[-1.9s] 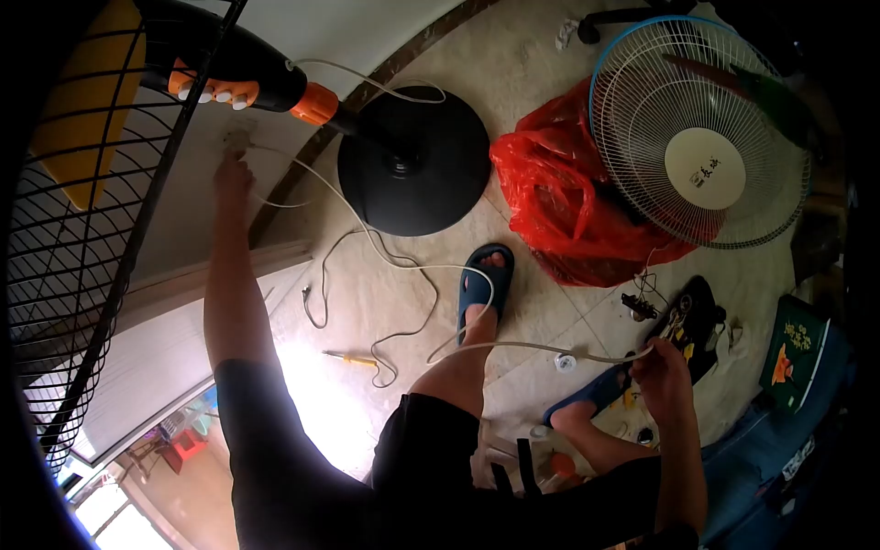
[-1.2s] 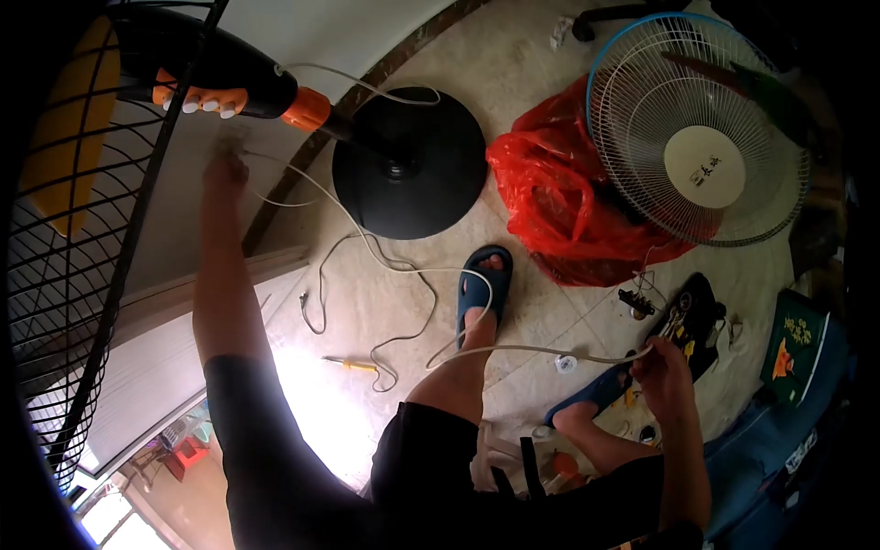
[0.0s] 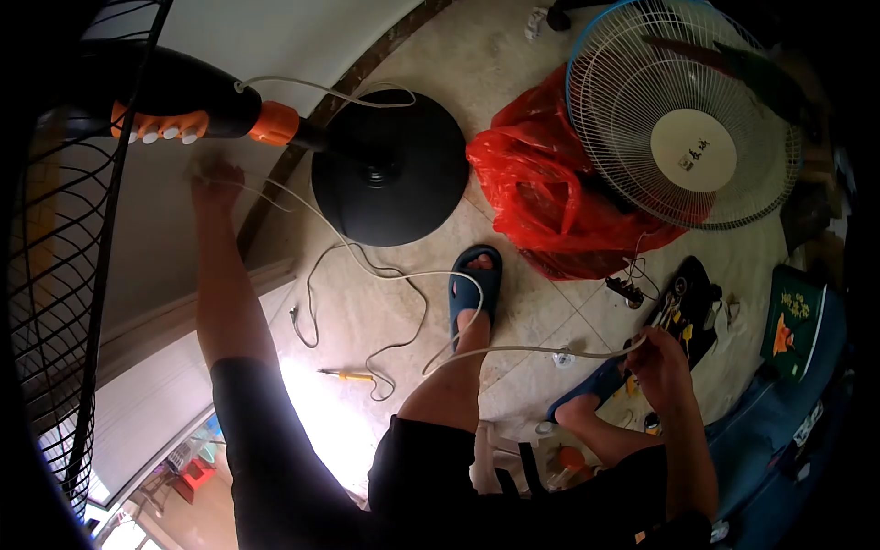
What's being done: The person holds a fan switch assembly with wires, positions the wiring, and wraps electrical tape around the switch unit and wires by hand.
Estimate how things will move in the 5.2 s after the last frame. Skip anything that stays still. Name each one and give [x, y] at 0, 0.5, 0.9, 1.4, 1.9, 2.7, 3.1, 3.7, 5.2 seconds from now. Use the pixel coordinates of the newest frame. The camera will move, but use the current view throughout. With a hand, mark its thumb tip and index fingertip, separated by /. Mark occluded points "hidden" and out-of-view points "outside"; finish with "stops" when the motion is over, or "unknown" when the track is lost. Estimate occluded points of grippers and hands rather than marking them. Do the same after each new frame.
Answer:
black push-button fan switch with wires: [624, 289] [631, 292] [662, 324] [692, 384] [713, 370] [689, 350] [725, 371] [709, 362] [717, 331]
white power cord with plug: [476, 285] [478, 285] [506, 310] [567, 438] [648, 438] [650, 439] [644, 459] [639, 423] [635, 407]
left hand: [199, 167]/[212, 155] [255, 193]/[245, 188] [337, 244]/[340, 237] [675, 391]/[659, 372] [714, 369]/[694, 366] [710, 378]/[695, 366] [722, 382]/[726, 334] [711, 354]/[691, 348] [714, 324]/[695, 300]
right hand: [656, 330]/[647, 336] [659, 330]/[650, 339] [663, 345]/[656, 352] [666, 399]/[659, 412] [673, 384]/[671, 374] [690, 367]/[691, 348] [721, 377]/[722, 360] [706, 379]/[726, 356] [728, 349]/[720, 330]

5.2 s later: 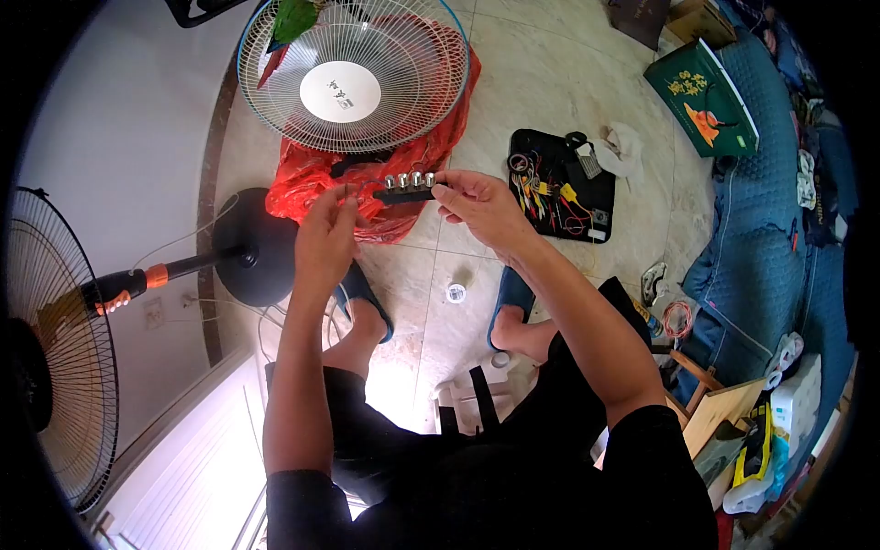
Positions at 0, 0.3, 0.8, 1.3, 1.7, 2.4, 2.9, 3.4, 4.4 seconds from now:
black push-button fan switch with wires: [407, 190] [410, 187] [411, 193] [413, 198] [414, 197] [404, 193] [440, 174] [444, 166] [459, 180]
white power cord with plug: [340, 298] [344, 299] [346, 287] [361, 284] [370, 282] [366, 272] [359, 276] [371, 283] [372, 278]
left hand: [352, 199]/[354, 193] [350, 212]/[349, 200] [363, 199]/[366, 206] [387, 204]/[389, 214] [388, 205]/[397, 212] [369, 189]/[387, 201] [370, 202]/[389, 218] [396, 217]/[408, 230] [373, 226]/[385, 242]
right hand: [437, 191]/[429, 182] [440, 182]/[431, 176] [438, 186]/[426, 175] [434, 194]/[420, 178] [436, 194]/[424, 178] [438, 184]/[426, 171] [471, 165]/[454, 162] [474, 165]/[461, 168] [478, 160]/[460, 158]

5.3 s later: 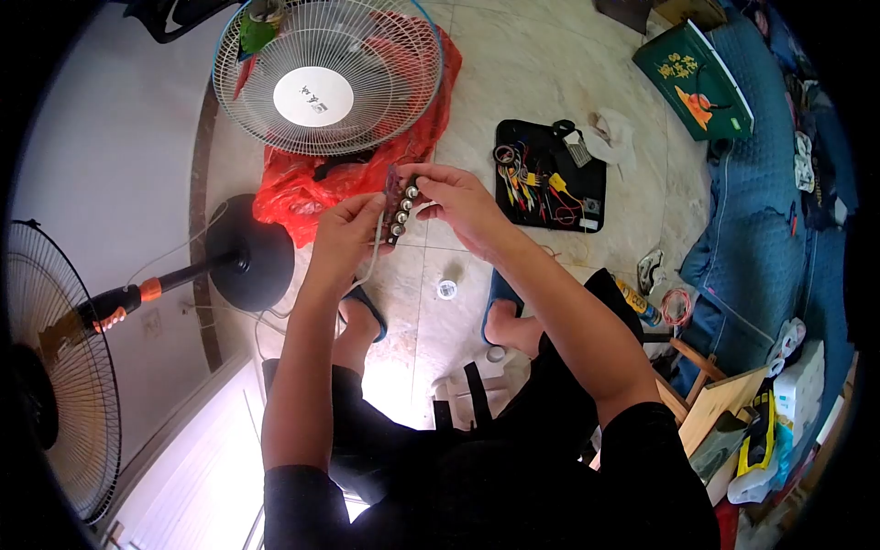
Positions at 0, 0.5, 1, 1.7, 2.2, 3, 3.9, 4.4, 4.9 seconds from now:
black push-button fan switch with wires: [403, 212] [409, 196] [393, 191] [398, 204] [393, 201] [393, 207] stops
white power cord with plug: [373, 261] [361, 202] [348, 194] [314, 278] [312, 275] [305, 277] [301, 277] [301, 277] [295, 283]
left hand: [380, 196]/[391, 203] [356, 186]/[348, 181] [368, 206]/[384, 209] [376, 203]/[385, 194] [384, 208]/[382, 191] [382, 205]/[388, 202] [388, 210]/[392, 205] stops
right hand: [418, 181]/[398, 171] [431, 172]/[413, 163] [429, 169]/[412, 161] [411, 199]/[404, 185] [410, 198]/[403, 181] [407, 189]/[399, 183] [411, 191]/[404, 187] [408, 187]/[400, 181] [403, 201]/[401, 190]

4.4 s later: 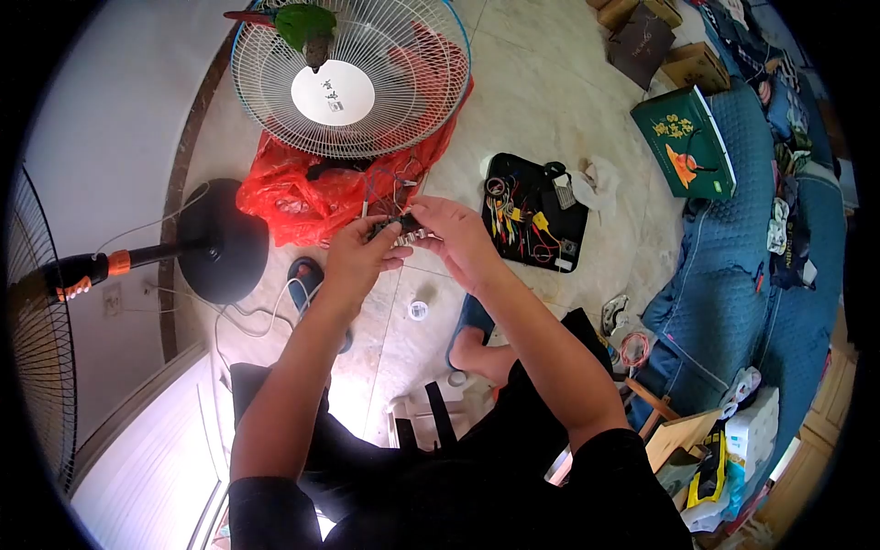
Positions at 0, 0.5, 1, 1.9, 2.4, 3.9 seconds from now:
white power cord with plug: [294, 280] [287, 287] [295, 282] [296, 282] [297, 281] [380, 212]
right hand: [421, 208]/[412, 200] [411, 220]/[409, 208] [424, 206]/[416, 202] [413, 221]/[415, 204] [410, 225]/[413, 205] [417, 216]/[410, 210]

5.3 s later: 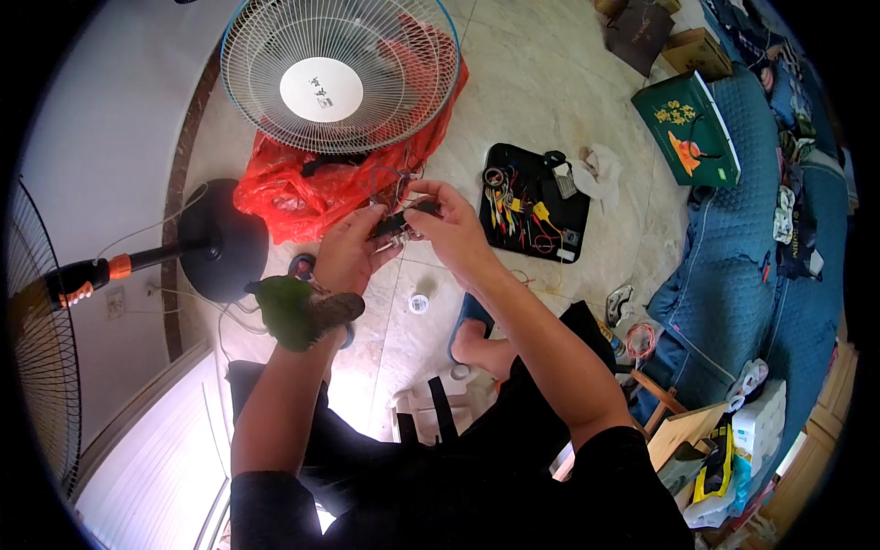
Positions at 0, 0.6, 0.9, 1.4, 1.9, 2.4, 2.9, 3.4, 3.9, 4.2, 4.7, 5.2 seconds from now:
black push-button fan switch with wires: [400, 221] [436, 198] [433, 207] [423, 190] [374, 149] [354, 166] [353, 171] [331, 170] [335, 146] [329, 161] [332, 192] [350, 194]
white power cord with plug: [247, 309] [258, 312] [263, 316] [274, 298] [376, 257] [371, 282] [375, 266] [362, 283] [335, 258] [352, 240] [373, 224] [369, 221]
left hand: [372, 210]/[385, 207] [388, 215]/[376, 190] [407, 233]/[410, 173] [411, 219]/[396, 163] [364, 175]/[369, 168] [342, 190]/[363, 191] [345, 197]/[362, 193] [319, 196]/[335, 195] [322, 172]/[336, 171] [321, 181]/[340, 182] [327, 208]/[344, 207] [346, 211]/[364, 214]
right hand: [408, 214]/[408, 189] [442, 193]/[440, 169] [439, 195]/[432, 173] [437, 174]/[437, 168] [420, 146]/[412, 147] [454, 188]/[452, 169] [505, 262]/[503, 240] [428, 205]/[428, 191] [349, 200]/[360, 142] [374, 196]/[388, 153] [384, 195]/[380, 201] [373, 201]/[371, 196]

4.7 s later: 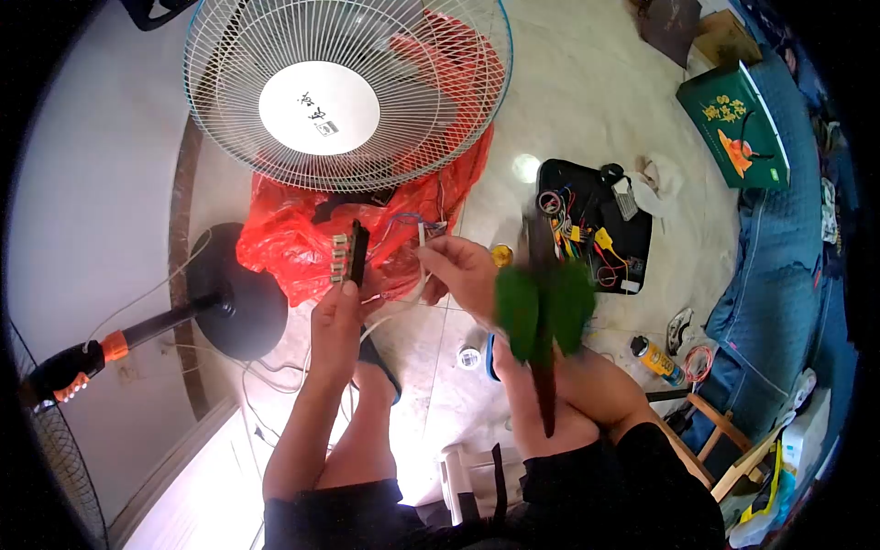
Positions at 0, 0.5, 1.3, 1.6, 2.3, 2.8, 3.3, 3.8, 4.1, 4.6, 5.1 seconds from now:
black push-button fan switch with wires: [351, 254] [377, 253] [391, 261] [396, 262] [411, 274] [428, 279] [429, 281] [427, 280] [427, 282] [420, 306] [418, 311]
white power cord with plug: [413, 296] [408, 292] [409, 294] [411, 297] [398, 254] [405, 274] [413, 281] [413, 277] [411, 278] stops
left hand: [346, 281]/[370, 273] [374, 280]/[398, 278] [385, 286]/[410, 291] [391, 289]/[414, 298] [393, 299]/[386, 264] [404, 305]/[401, 270] [422, 315]/[416, 275] [415, 312]/[410, 275] [408, 303]/[413, 276] [400, 288]/[423, 299] [404, 294]/[421, 311]
right hand: [424, 255]/[418, 261] [410, 265]/[405, 255] [426, 252]/[413, 249] [430, 251]/[418, 247] [434, 266]/[415, 241] [442, 246]/[420, 240] [438, 243]/[421, 255] [445, 243]/[419, 249] [442, 248]/[420, 251] [430, 271]/[414, 268] [438, 268]/[423, 270]

